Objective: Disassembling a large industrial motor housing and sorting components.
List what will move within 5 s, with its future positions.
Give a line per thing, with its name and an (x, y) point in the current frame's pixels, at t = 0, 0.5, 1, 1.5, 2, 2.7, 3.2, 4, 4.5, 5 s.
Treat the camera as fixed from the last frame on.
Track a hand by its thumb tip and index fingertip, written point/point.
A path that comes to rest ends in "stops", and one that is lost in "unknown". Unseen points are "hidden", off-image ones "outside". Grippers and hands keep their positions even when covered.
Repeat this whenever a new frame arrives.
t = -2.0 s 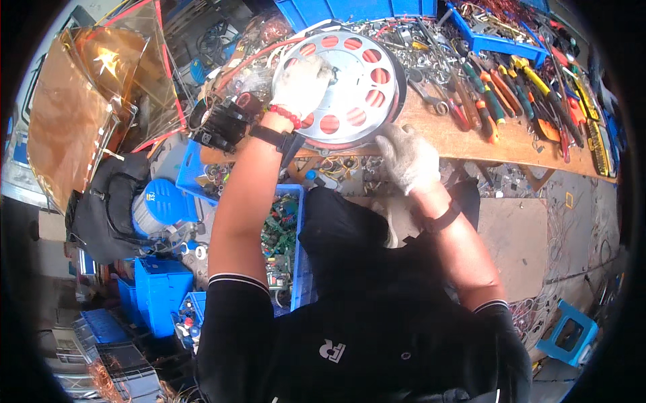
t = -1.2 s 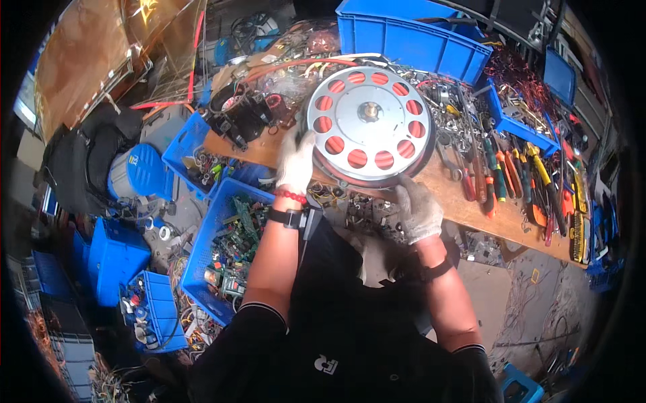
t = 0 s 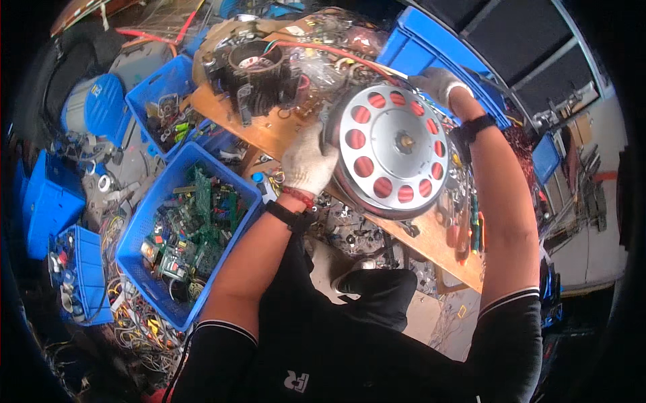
long red hose: (343, 53) (343, 53) (343, 53) (349, 49) (463, 202) (476, 174) (410, 76) (462, 79) (501, 125) (460, 201)
right hand: (411, 80)/(421, 80) (418, 71)/(418, 79) (435, 92)/(442, 90) (398, 78)/(400, 79) (436, 72)/(447, 88) (441, 189)/(427, 187) (438, 28)/(427, 44) (499, 29)/(502, 34) (528, 33)/(531, 33) (495, 123)/(490, 103)

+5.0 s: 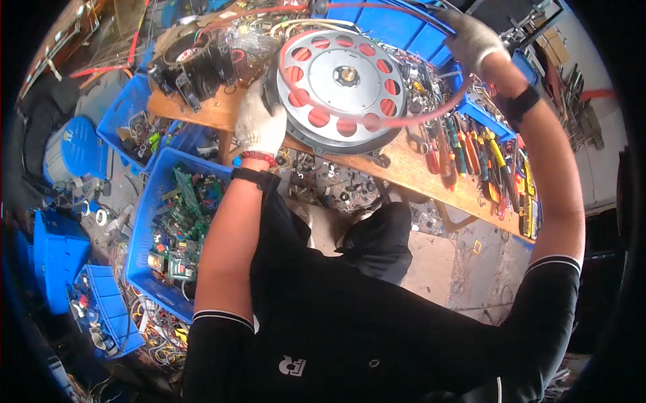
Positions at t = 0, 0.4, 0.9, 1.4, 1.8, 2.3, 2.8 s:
silver perforated hose reel: (340, 88) (334, 91) (344, 96) (344, 96) (337, 95) (331, 94) (326, 93)
long red hose: (414, 121) (292, 154) (264, 58) outside outside outside (70, 35)
left hand: (268, 105)/(257, 87) (270, 109)/(252, 81) (234, 5)/(222, 5) unknown
right hand: (432, 39)/(422, 22) (354, 181)/(346, 159) (335, 205)/(337, 186) (328, 171)/(334, 158) (332, 167)/(339, 157) (351, 144)/(364, 127) (340, 130)/(351, 107)

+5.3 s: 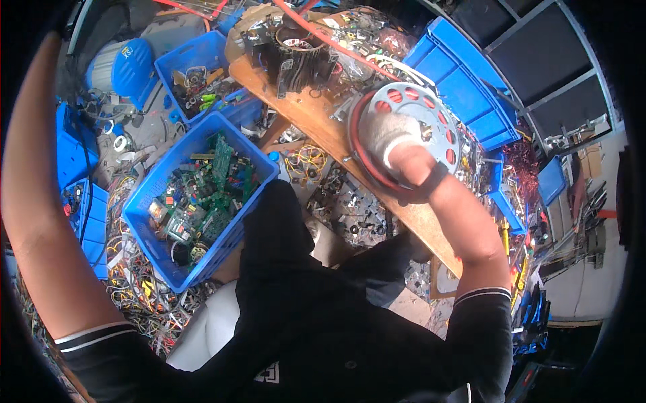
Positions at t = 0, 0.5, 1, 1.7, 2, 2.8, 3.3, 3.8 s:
silver perforated hose reel: (408, 137) (408, 133) (406, 139) (411, 150) (411, 150) (411, 150) (412, 137) (408, 139)
long red hose: hidden hidden outside (139, 5) (209, 10) (268, 152) outside outside
right hand: (369, 129)/(370, 128) (488, 177)/(492, 178) (384, 131)/(391, 121) (364, 19)/(372, 20) (378, 1)/outside (368, 22)/(371, 16) (355, 139)/(357, 136) (413, 164)/(423, 149)

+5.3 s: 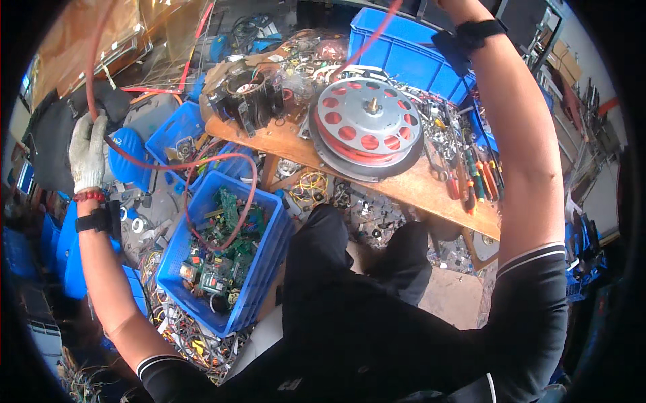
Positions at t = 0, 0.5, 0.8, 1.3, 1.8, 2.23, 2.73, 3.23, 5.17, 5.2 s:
silver perforated hose reel: (368, 121) (368, 121) (368, 121) (368, 121) (361, 129) (369, 123) (365, 126) (367, 127) (355, 133) (354, 132)
long red hose: (93, 81) (111, 101) (124, 204) (234, 174) (201, 201) (214, 208) (215, 216) (210, 198) (263, 131) (263, 128)
left hand: (101, 119)/(98, 115) (112, 128)/(107, 125) (97, 161)/(88, 161) (221, 141)/(215, 108) (140, 169)/(147, 163) (190, 238)/(189, 237) (222, 263)/(218, 249) (222, 232)/(220, 229) (258, 154)/(248, 149) (255, 150)/(247, 149)
right hand: outside (437, 19)/(443, 26) (348, 46)/(353, 50) (202, 131)/(198, 115) (341, 140)/(356, 129) (353, 161)/(359, 155) (381, 171)/(391, 162) (424, 136)/(429, 129) (364, 161)/(365, 151) (363, 161)/(364, 151)

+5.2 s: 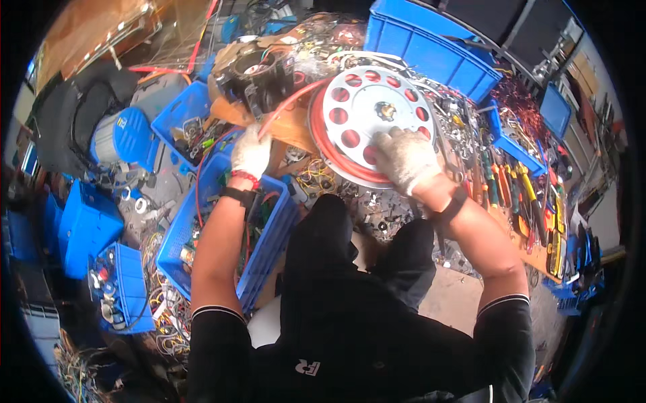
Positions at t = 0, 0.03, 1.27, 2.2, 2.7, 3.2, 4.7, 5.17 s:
long red hose: (278, 111) (278, 108) (189, 89) (184, 219) (230, 93) (225, 191) (270, 141) (235, 126)
left hand: (270, 135)/(260, 129) (267, 130)/(259, 128) (182, 113)/(181, 104) (159, 104)/(157, 104) (258, 90)/(229, 60) (172, 77)/(175, 74) (163, 57)/(169, 41) (109, 76)/(109, 57)
right hand: (383, 154)/(385, 144) (382, 155)/(384, 144) (439, 109)/(441, 116) unknown

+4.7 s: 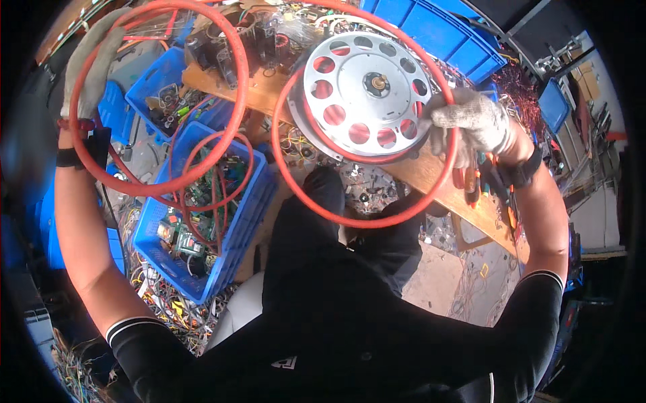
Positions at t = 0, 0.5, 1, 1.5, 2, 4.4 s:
long red hose: (234, 121) (192, 107) (204, 127) (222, 130) (172, 116) (122, 184)
left hand: (115, 34)/(124, 15) (58, 68)/(60, 46) unknown
right hand: (437, 110)/(427, 119) outside unknown

